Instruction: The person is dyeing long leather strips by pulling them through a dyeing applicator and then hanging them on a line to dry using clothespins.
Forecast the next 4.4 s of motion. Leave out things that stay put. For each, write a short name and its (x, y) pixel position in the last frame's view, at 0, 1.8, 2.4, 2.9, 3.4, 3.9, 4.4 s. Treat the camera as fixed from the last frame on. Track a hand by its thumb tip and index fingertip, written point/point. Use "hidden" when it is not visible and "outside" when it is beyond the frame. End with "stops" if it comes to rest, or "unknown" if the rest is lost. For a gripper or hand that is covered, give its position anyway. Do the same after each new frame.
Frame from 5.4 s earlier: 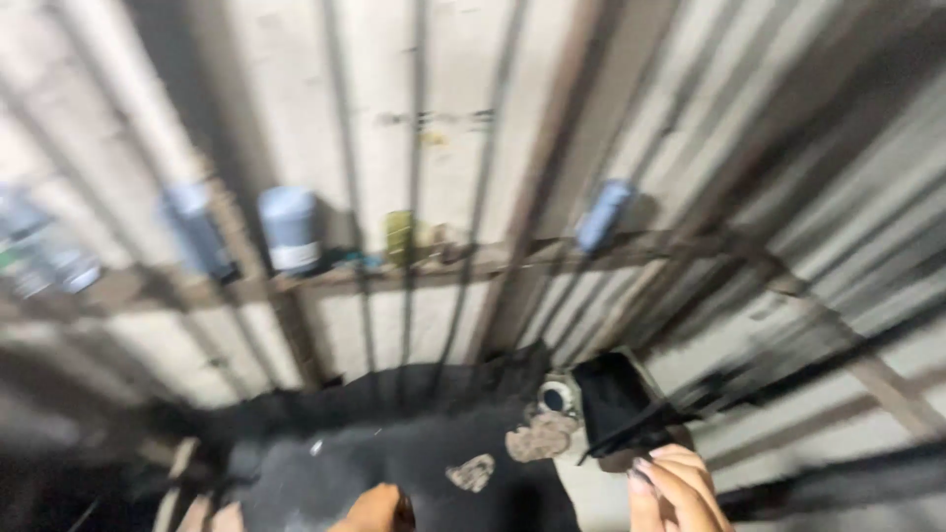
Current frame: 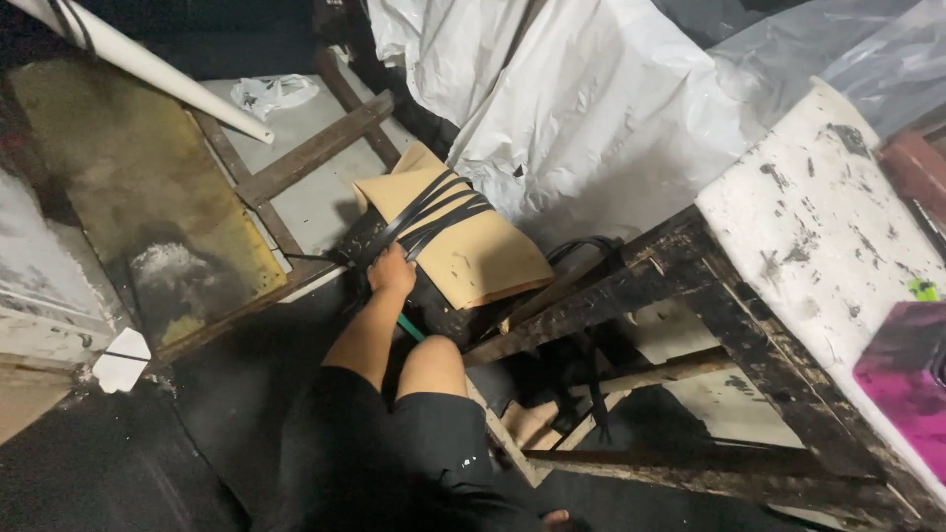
long black leather strip: hidden (537, 335) (416, 312) (567, 516) outside (822, 520) (860, 480)
left hand: (411, 262)/(401, 254) (516, 234)/(525, 227) (302, 147)/(314, 137) (468, 382)/(469, 352) (673, 505)/(678, 498) (692, 429)/(701, 416) (669, 356)/(686, 327)

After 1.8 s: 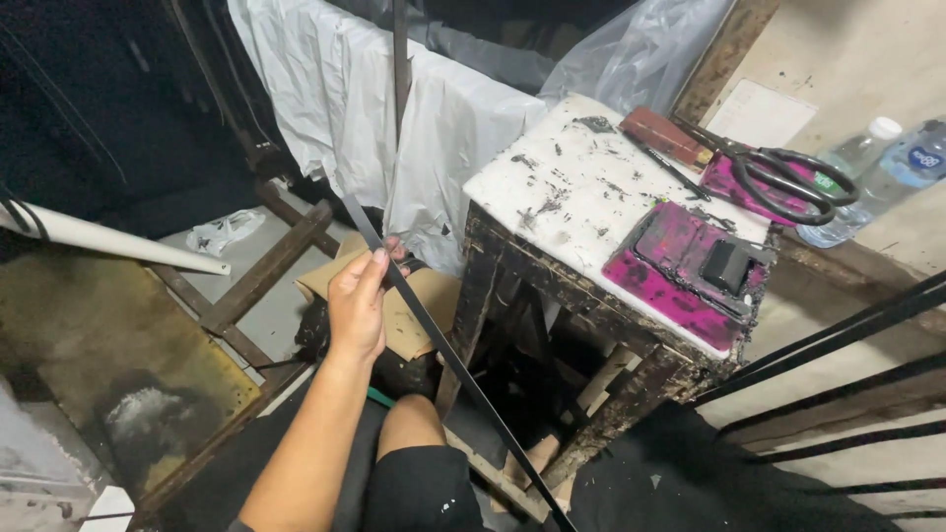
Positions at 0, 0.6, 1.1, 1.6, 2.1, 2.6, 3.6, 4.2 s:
long black leather strip: (429, 328) (351, 354) (542, 506) (617, 449) (628, 376) (596, 321) (587, 104) (566, 107)
left hand: (383, 253)/(393, 249) (218, 244)/(227, 235) (420, 409)/(419, 384) (554, 421)/(564, 418) (512, 338)/(521, 330) (457, 284)/(467, 263) (480, 119)/(472, 104) (482, 113)/(475, 102)

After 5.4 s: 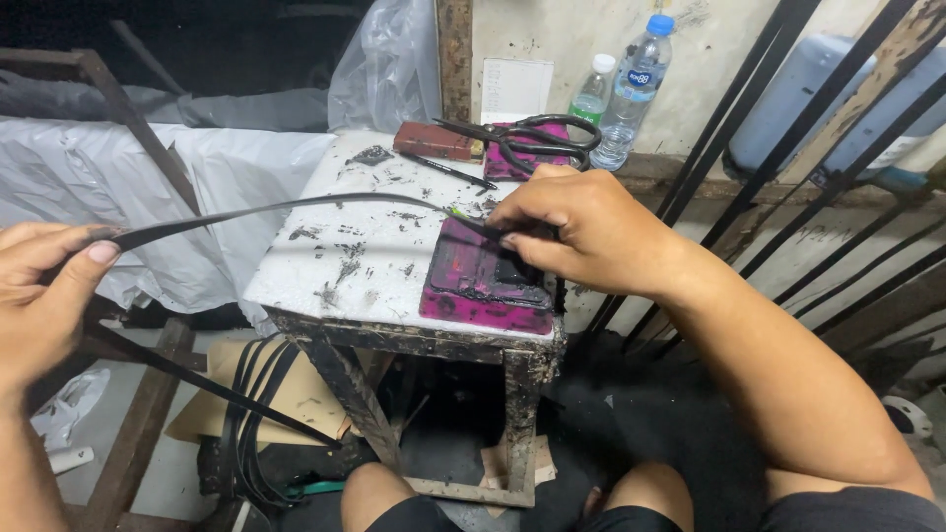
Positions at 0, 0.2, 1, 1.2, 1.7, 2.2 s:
long black leather strip: (222, 217) (225, 235) (456, 240) (462, 242) (498, 243) (532, 246)
left hand: (105, 244)/(111, 231) (132, 254)/(135, 238) (436, 247)/(435, 237) (447, 249)/(442, 237) (481, 254)/(481, 243) (494, 256)/(498, 240)
right hand: (510, 242)/(491, 224) (506, 248)/(485, 236) (514, 251)/(496, 242) (522, 251)/(504, 244) (561, 251)/(548, 242) (609, 249)/(598, 244)

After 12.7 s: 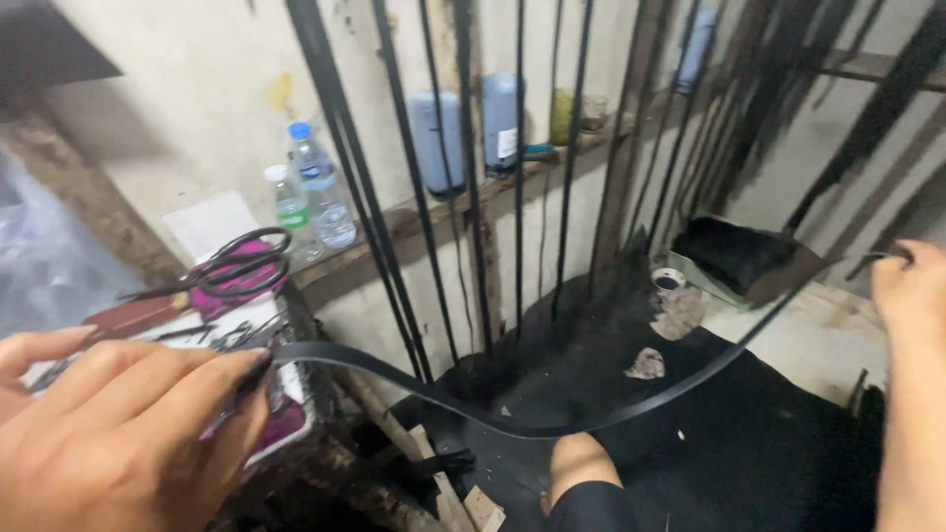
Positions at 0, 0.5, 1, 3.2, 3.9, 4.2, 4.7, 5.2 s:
long black leather strip: (554, 432) (564, 419) (621, 319) outside outside outside outside outside
left hand: (261, 359)/(252, 356) (346, 261)/(345, 273) (548, 50)/(533, 99) unknown
right hand: (888, 260)/(894, 241) (813, 306)/(808, 303) (780, 360)/(762, 357) outside outside outside outside unknown

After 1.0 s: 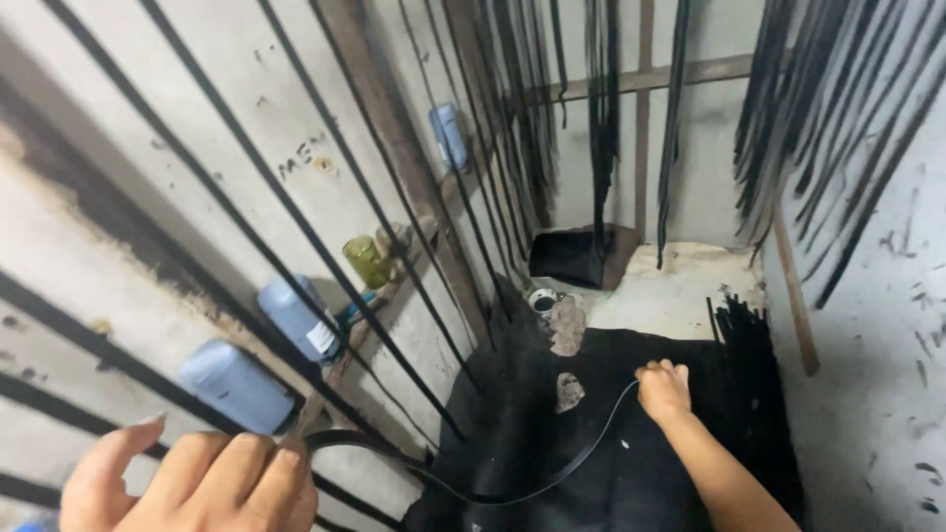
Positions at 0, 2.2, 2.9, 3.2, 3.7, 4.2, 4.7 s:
long black leather strip: (510, 499) (737, 79) outside outside outside outside outside
right hand: (653, 386)/(639, 387) (774, 6)/outside outside outside outside outside outside

